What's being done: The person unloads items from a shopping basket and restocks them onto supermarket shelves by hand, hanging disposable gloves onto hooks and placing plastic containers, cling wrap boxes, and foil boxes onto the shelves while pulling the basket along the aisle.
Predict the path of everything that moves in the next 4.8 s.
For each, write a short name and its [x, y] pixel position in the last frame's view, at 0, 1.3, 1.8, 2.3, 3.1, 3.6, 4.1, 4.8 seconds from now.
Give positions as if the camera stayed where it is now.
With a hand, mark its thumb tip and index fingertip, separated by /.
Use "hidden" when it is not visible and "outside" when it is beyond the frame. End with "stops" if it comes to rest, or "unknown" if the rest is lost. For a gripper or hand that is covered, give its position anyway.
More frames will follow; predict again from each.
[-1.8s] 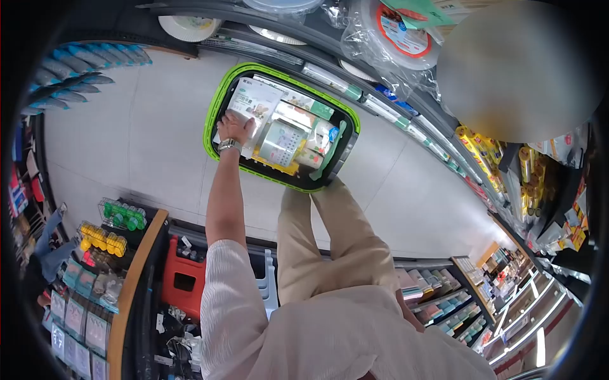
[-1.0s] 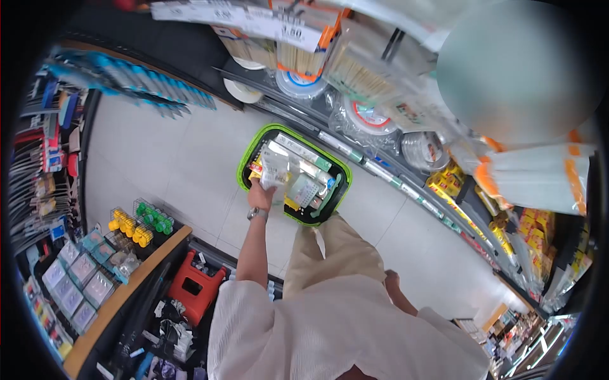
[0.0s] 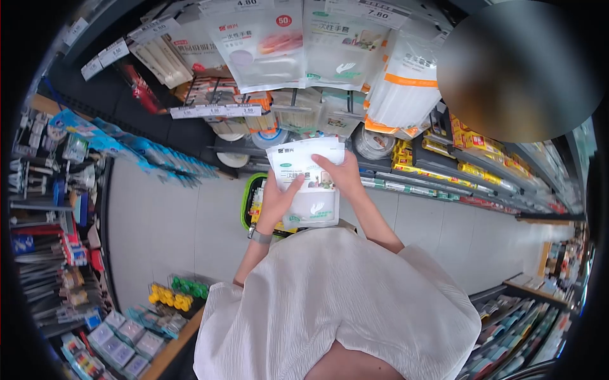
white packs of disposable gloves: [308, 183] [346, 95] [351, 67] [351, 66] [354, 67] [350, 66] stops
left hand: [302, 177]/[290, 164] [338, 39]/[331, 32] [339, 18]/[336, 8] [336, 17]/[334, 7] [335, 14]/[335, 5] [337, 14]/[335, 3] [334, 11]/outside [348, 14]/[339, 1]
right hand: [315, 158]/[317, 148] [378, 47]/[375, 47] [389, 30]/[384, 26] [391, 26]/[385, 25] [395, 22]/[389, 24] [388, 25]/[386, 20] [389, 21]/[391, 16] [380, 22]/[386, 24]

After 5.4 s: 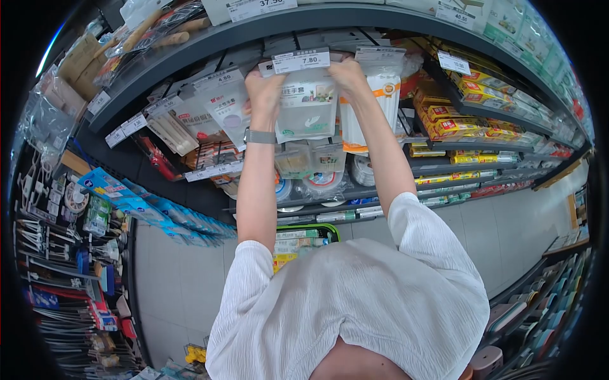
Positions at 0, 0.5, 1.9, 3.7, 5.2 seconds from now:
white packs of disposable gloves: [305, 100] [309, 104] [308, 116] hidden hidden
green and black shopping basket: [303, 239] [303, 239] [303, 239] [303, 239] [284, 230]
left hand: [290, 65]/[278, 57] [293, 69]/[284, 61] [305, 147]/[281, 124] [278, 309]/[277, 312] [264, 264]/[264, 269]
right hand: [315, 59]/[324, 57] [312, 66]/[324, 61] [323, 136]/[341, 109] [375, 272]/[375, 275] [356, 338]/[356, 341]

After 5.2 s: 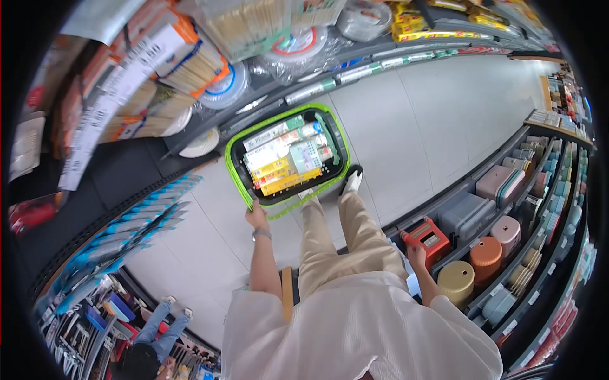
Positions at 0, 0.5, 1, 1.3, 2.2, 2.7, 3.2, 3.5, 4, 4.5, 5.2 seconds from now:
green and black shopping basket: [287, 156] [348, 229] [375, 246] [400, 241] [476, 259] [454, 264] [410, 295] [394, 323] [365, 323] [356, 318] [324, 308]
left hand: [256, 199]/[259, 205] [329, 219]/[329, 224] [418, 220]/[408, 226] [439, 220]/[427, 225] [461, 266]/[450, 267] [425, 270]/[416, 267] [367, 285]/[362, 278] [329, 300]/[326, 294] [286, 311]/[282, 308] [274, 302]/[270, 298] [228, 280]/[223, 273]
right hand: [408, 246]/[408, 248] [337, 193]/[322, 186] [417, 176]/[417, 175] [440, 182]/[441, 181] [470, 233]/[471, 234] [445, 249]/[446, 247] [395, 281]/[399, 277] [367, 302]/[372, 302] [333, 309]/[336, 308] [314, 312]/[316, 311] [265, 305]/[272, 302]

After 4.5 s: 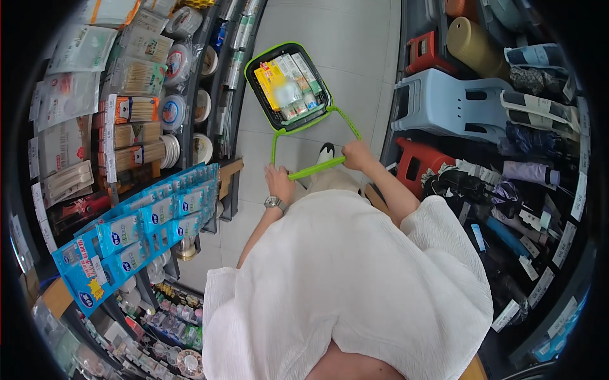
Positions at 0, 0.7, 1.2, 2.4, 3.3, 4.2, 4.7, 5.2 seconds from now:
green and black shopping basket: [289, 87] [270, 95] [263, 102] [256, 148] [251, 207] [233, 247] [237, 250] [257, 224]
left hand: [290, 172]/[284, 171] [248, 187]/[240, 183] [242, 191]/[235, 187] [246, 233]/[242, 229] [243, 273]/[239, 268] [231, 293]/[233, 291] [228, 293]/[228, 290] [236, 261]/[232, 254]
right hand: [345, 159]/[348, 157] [293, 185]/[301, 180] [292, 189]/[298, 185] [289, 236]/[294, 231] [279, 278]/[284, 271] [270, 300]/[276, 296] [265, 302]/[272, 298] [275, 240]/[279, 234]

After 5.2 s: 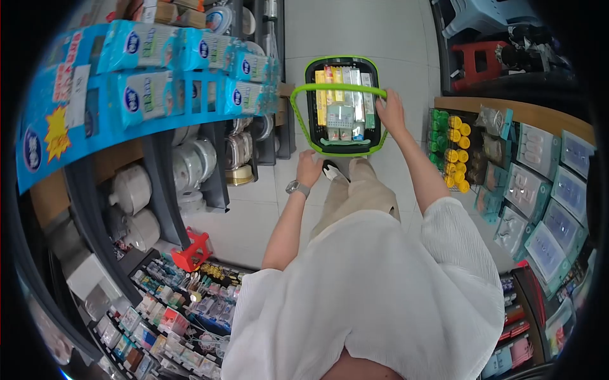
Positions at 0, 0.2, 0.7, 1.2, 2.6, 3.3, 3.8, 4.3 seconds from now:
mint green plastic utensil holder: [340, 116] [340, 116] [340, 116] [340, 112] [225, 285] [168, 302] [128, 274] [73, 224]
left hand: [320, 159]/[312, 150] [330, 171]/[325, 168] [330, 150]/[329, 153] [333, 116]/[325, 111] [222, 287]/[222, 278] [166, 314]/[162, 307] [131, 315]/[120, 313] [96, 305]/[85, 303]
right hand: [380, 101]/[383, 91] [373, 75]/[378, 64] [367, 68]/[374, 63] [348, 111]/[353, 114] [227, 296]/[225, 272] [178, 318]/[154, 307] [135, 315]/[119, 323] [106, 315]/[95, 329]

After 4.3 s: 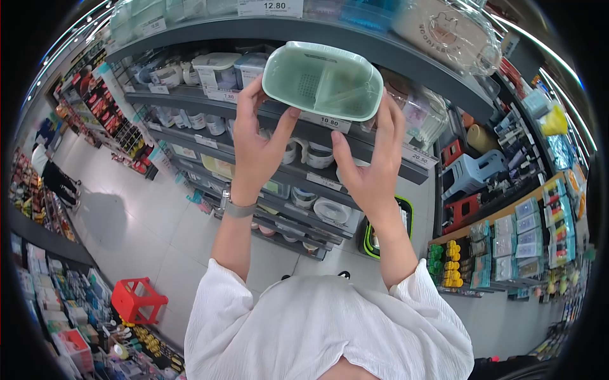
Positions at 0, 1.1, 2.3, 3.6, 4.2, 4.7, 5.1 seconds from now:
mint green plastic utensil holder: [323, 83] [330, 85] [336, 82] [347, 100] hidden hidden hidden
left hand: [297, 110]/[271, 76] [309, 92]/[306, 64] [276, 79]/[277, 66] [285, 295]/[279, 295] [325, 296]/[320, 297] [363, 277]/[356, 279] [380, 262]/[375, 264]
right hand: [342, 136]/[381, 92] [323, 107]/[331, 75] [345, 97]/[340, 73] [375, 313]/[377, 317] [402, 293]/[399, 296] [410, 298]/[407, 299] [419, 294]/[416, 296]

